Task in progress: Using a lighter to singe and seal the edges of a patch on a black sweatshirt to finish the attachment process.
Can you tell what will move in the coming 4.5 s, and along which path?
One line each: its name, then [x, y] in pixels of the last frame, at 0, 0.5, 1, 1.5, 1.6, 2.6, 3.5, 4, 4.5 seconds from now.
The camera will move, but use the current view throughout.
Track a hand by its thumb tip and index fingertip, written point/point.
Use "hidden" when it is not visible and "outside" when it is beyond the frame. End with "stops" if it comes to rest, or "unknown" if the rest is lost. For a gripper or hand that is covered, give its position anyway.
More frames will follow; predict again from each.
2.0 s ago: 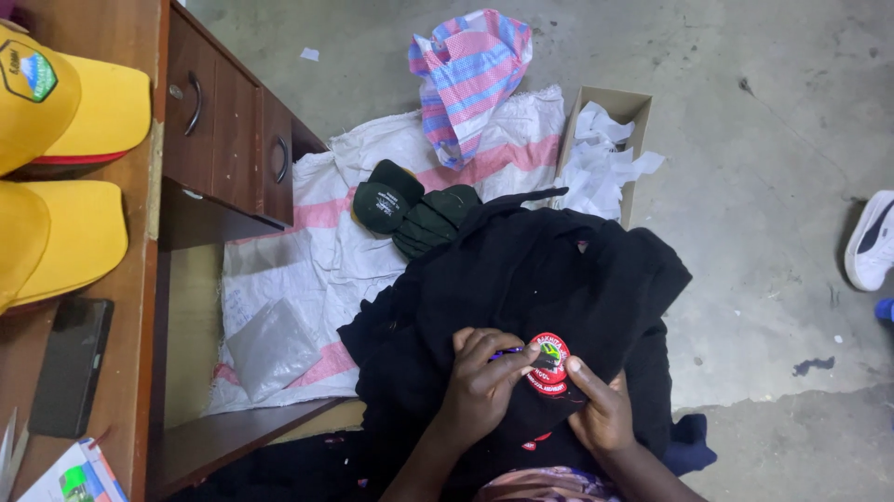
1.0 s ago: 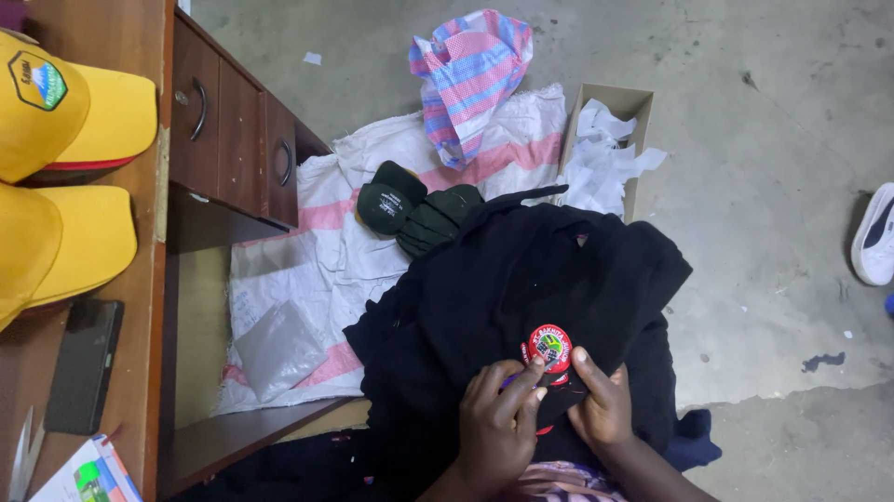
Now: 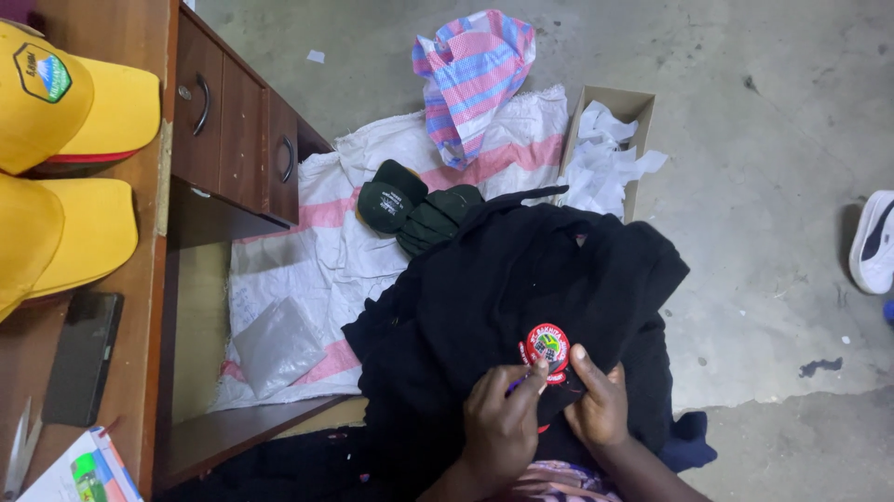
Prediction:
purple thread snips: [525, 378] [522, 382] [505, 384] [454, 389] [512, 384] [501, 349] [501, 346] [505, 347] [524, 374]
left hand: [539, 387]/[546, 369] [535, 392]/[539, 367] [536, 405]/[525, 362] [480, 360]/[497, 371] [534, 375]/[521, 336] [518, 365]/[525, 333] [516, 358]/[520, 336] [517, 351]/[520, 332] [530, 381]/[524, 352]
right hand: [576, 352]/[566, 330] [577, 358]/[568, 327] [574, 366]/[575, 327] [590, 376]/[575, 352] [582, 367]/[577, 327] [577, 364]/[569, 339] [575, 369]/[564, 345] [570, 366]/[559, 344] [573, 363]/[569, 342]

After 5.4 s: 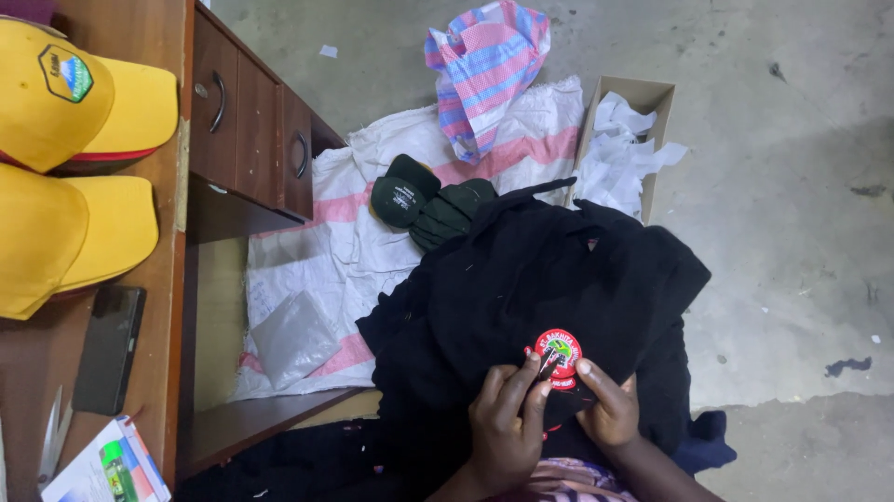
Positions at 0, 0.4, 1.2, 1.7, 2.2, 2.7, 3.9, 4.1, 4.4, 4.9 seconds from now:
purple thread snips: [538, 379] [534, 379] [523, 326] [533, 319] [544, 319] [527, 317] [531, 357] [553, 367] [552, 374] [551, 380]
left hand: [545, 387]/[538, 358] [540, 385]/[533, 356] [523, 346]/[547, 337] [528, 337]/[547, 334] [535, 333]/[553, 335] [537, 334]/[549, 322] [547, 370]/[545, 339] [559, 378]/[556, 344] [562, 378]/[561, 342] [564, 378]/[565, 345]
right hand: [569, 375]/[577, 354] [562, 384]/[578, 359] [568, 388]/[578, 368] [591, 371]/[579, 355] [601, 361]/[580, 350] [581, 374]/[590, 339] [591, 354]/[588, 327] [593, 348]/[579, 346] [587, 353]/[580, 373] [593, 353]/[589, 353]

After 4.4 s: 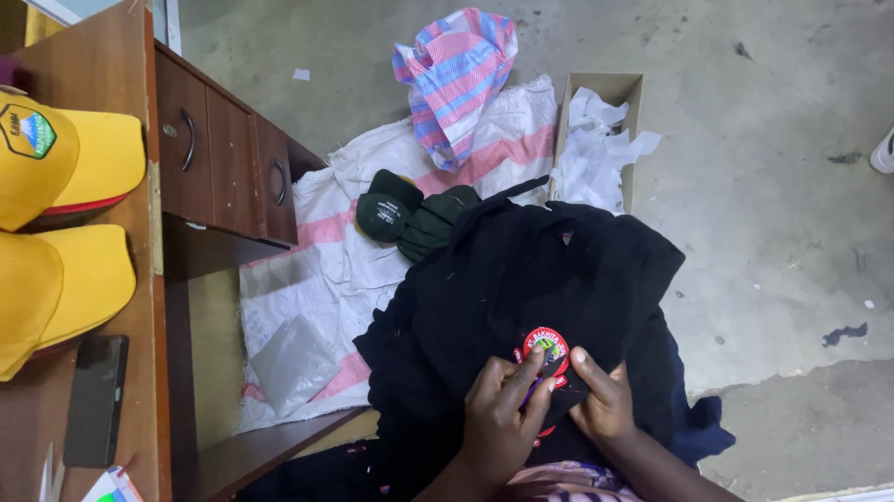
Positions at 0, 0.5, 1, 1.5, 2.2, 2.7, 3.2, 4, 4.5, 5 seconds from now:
purple thread snips: [536, 382] [536, 388] [535, 386] [532, 390] [535, 386] [532, 381] [536, 372] [525, 430] [518, 472] [472, 369]
left hand: [548, 385]/[542, 349] [549, 385]/[546, 352] [545, 387]/[544, 352] [543, 386]/[542, 354] [545, 384]/[542, 351] [541, 378]/[537, 349] [538, 376]/[540, 353] [497, 483]/[540, 488] [551, 481]/[567, 462] [498, 354]/[503, 336]
right hand: [572, 356]/[567, 377] [578, 356]/[574, 356] [576, 358]/[572, 369] [575, 357]/[571, 336] [573, 355]/[571, 349] [574, 354]/[567, 333] [575, 352]/[566, 342] [597, 342]/[567, 333] [601, 341]/[572, 351] [590, 342]/[574, 320]

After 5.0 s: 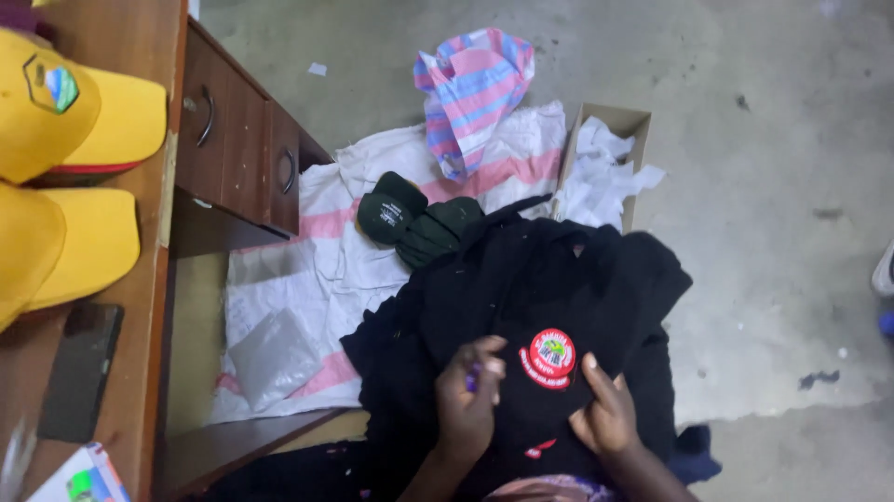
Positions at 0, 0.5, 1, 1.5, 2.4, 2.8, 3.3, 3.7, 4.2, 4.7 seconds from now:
purple thread snips: [472, 378] [501, 387] [523, 396] [527, 409] stops
left hand: [499, 365]/[505, 347] [531, 390]/[530, 388] [527, 398]/[525, 381] [525, 404]/[520, 404] [518, 422]/[518, 397] [519, 413]/[518, 390] [523, 424]/[519, 394] stops
right hand: [588, 361]/[573, 338] [587, 358]/[569, 335] [584, 358]/[566, 334] [582, 358]/[565, 335] [556, 377]/[555, 341] [555, 379]/[552, 345] [558, 376]/[555, 342] [555, 376]/[552, 344] [556, 376]/[552, 354] [555, 373]/[551, 353]

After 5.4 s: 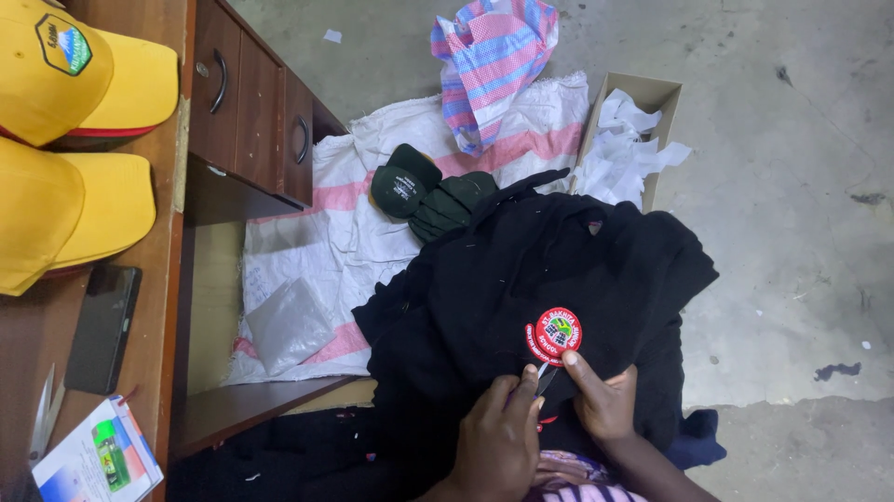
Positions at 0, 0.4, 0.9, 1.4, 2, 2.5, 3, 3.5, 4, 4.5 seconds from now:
purple thread snips: [539, 385] [537, 392] [534, 391] [533, 388] [536, 391] [534, 390] [531, 386] [502, 312] [462, 356] [531, 360]
left hand: [538, 405]/[537, 372] [543, 408]/[536, 374] [539, 404]/[535, 374] [537, 400]/[536, 376] [539, 404]/[541, 379] [537, 402]/[538, 375] [534, 390]/[534, 363] [513, 338]/[522, 313] [486, 340]/[483, 312] [539, 368]/[523, 334]
right hand: [571, 354]/[567, 338] [569, 357]/[568, 332] [570, 356]/[568, 330] [570, 356]/[572, 323] [570, 355]/[572, 320] [572, 357]/[572, 322] [576, 360]/[582, 321] [569, 388]/[554, 362] [589, 392]/[566, 378] [589, 389]/[570, 375]

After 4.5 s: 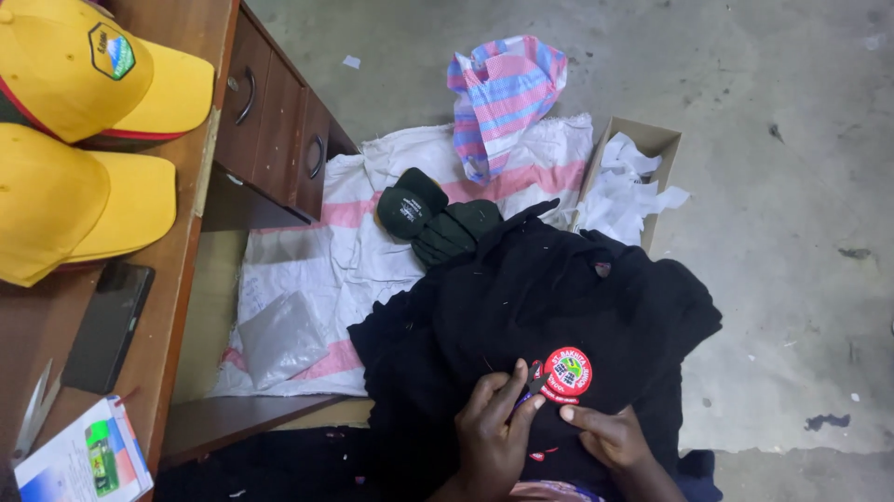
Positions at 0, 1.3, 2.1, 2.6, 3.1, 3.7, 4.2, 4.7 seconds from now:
black sweatshirt with red patch: [563, 344] [561, 347] [550, 344] [538, 353] [522, 364] [543, 351] stops
purple thread snips: [528, 392] [543, 396] [535, 391] [278, 441] [39, 487] stops
green lighter: [102, 457] [102, 457] [102, 457] [102, 457] [82, 436] [535, 386] [521, 385] [520, 388]
left hand: [538, 400]/[524, 365] [550, 404]/[545, 373] [537, 409]/[544, 384] [65, 459]/[69, 435] [106, 445]/[87, 435] [523, 398]/[531, 394] [510, 369]/[529, 396] [517, 370]/[521, 401]
right hand: [581, 425]/[564, 410] [576, 395]/[583, 351] [578, 420]/[575, 407] unknown

